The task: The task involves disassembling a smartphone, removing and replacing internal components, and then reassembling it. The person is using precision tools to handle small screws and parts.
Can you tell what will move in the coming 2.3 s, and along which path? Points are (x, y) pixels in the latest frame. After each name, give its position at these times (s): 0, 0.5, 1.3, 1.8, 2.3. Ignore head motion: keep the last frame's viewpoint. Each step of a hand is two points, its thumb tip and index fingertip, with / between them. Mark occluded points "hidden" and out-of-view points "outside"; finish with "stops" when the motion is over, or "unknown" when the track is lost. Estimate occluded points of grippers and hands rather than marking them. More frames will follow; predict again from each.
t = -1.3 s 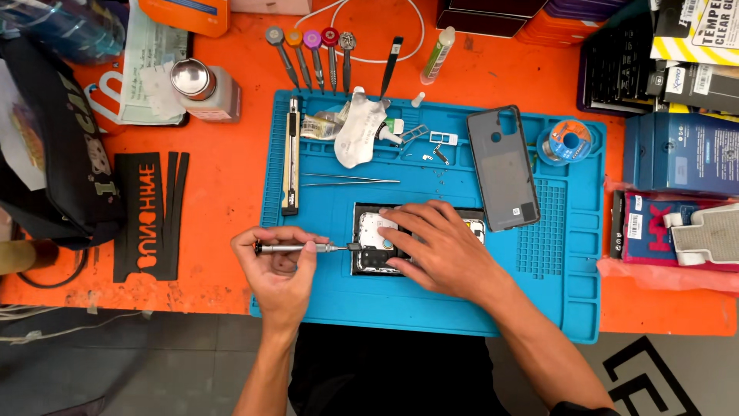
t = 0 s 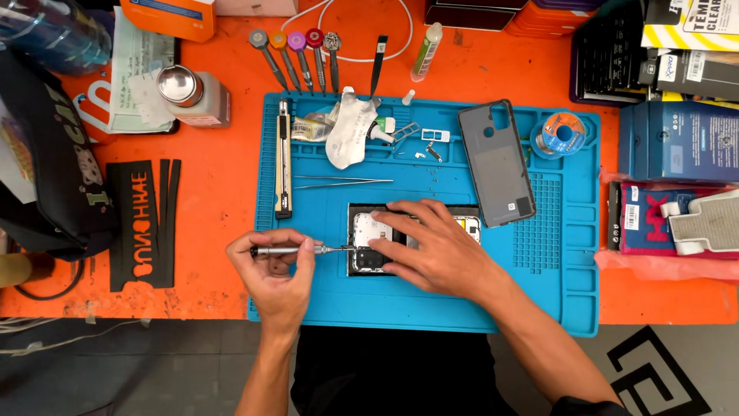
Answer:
left hand: (308, 240)/(268, 238) (315, 241)/(275, 242) (360, 279)/(385, 252) (361, 261)/(376, 238) (358, 256)/(358, 249)

